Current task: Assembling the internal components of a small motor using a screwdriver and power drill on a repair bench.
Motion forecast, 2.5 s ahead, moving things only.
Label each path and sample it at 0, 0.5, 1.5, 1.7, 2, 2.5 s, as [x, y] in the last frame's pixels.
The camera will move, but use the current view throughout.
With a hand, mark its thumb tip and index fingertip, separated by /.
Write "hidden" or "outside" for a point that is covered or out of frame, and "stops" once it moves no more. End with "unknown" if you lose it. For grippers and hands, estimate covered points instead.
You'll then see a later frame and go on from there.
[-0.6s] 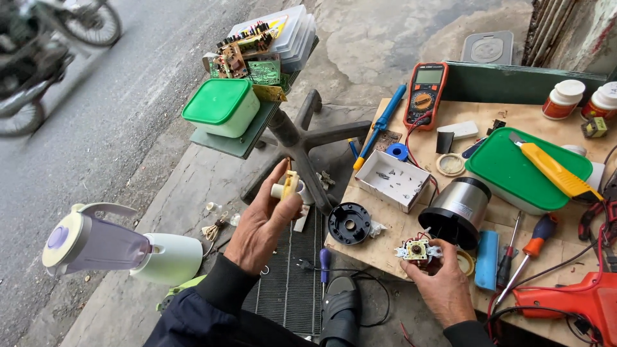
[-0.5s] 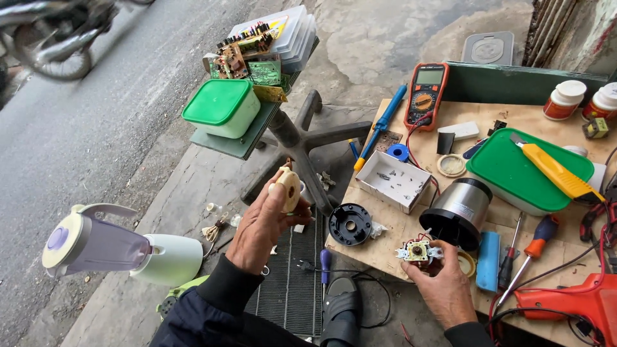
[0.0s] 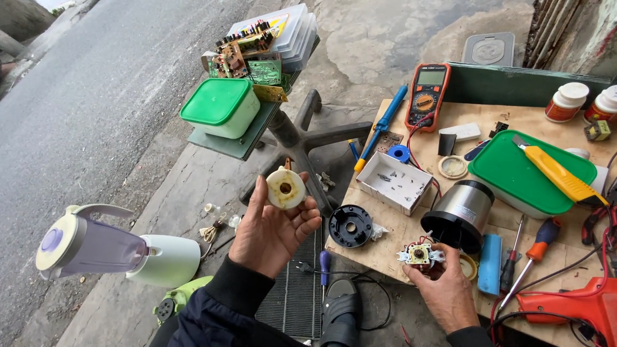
round cream plastic coupling: [285, 189] [285, 186] [255, 233] [265, 235] [277, 239] [283, 239]
small electric motor with wires: [419, 254] [410, 252] [401, 248] [398, 249] [395, 252] [397, 256]
left hand: [260, 179]/[308, 176] [262, 174]/[308, 178] [233, 227]/[275, 226] [245, 230]/[285, 229] [257, 233]/[294, 234] [264, 232]/[299, 234]
right hand: [405, 267]/[432, 248] [397, 265]/[422, 241] [388, 259]/[420, 235] [385, 261]/[417, 234] [381, 262]/[411, 232] [388, 274]/[412, 236]

